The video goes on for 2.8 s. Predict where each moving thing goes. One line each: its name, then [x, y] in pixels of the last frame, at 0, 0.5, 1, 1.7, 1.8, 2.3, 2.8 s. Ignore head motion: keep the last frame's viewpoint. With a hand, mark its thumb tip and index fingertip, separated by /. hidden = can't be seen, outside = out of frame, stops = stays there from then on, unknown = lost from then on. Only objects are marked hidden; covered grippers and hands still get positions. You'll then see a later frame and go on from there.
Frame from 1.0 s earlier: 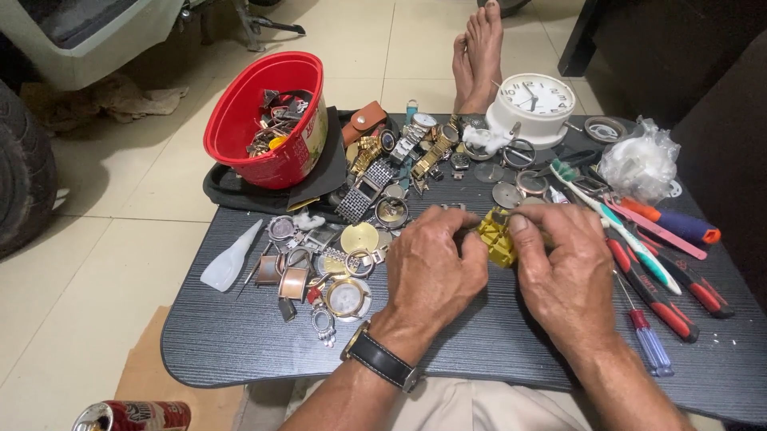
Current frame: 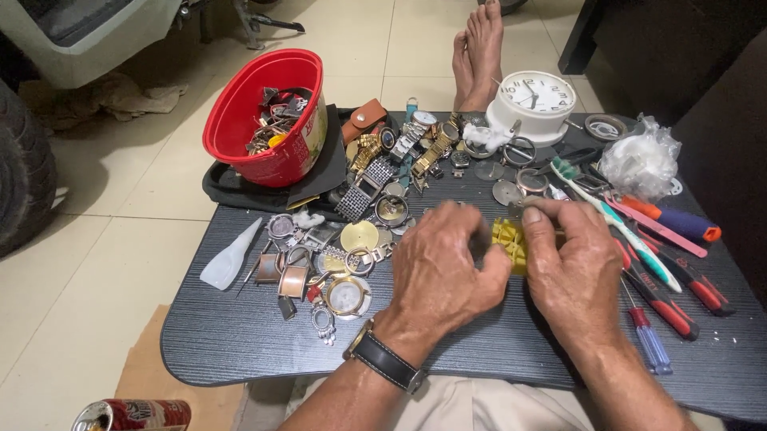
yellow plastic watch band holder block: [508, 243] [499, 242] [493, 242] [494, 248] [494, 248] [499, 248] [513, 247]
small metal watch band: [516, 210] [509, 217] [497, 223] [497, 226] [497, 226] [505, 226] [544, 234]
left hand: [489, 247]/[477, 251] [511, 260]/[482, 190] [509, 255]/[492, 214] [476, 227]/[485, 221] [476, 227]/[483, 222] [482, 227]/[483, 228] [479, 229]/[478, 234]
right hand: [534, 217]/[531, 214] [524, 222]/[520, 219] [512, 234]/[510, 228] [510, 242]/[509, 244] [508, 242]/[509, 242] [518, 245]/[512, 239] [563, 255]/[564, 245]

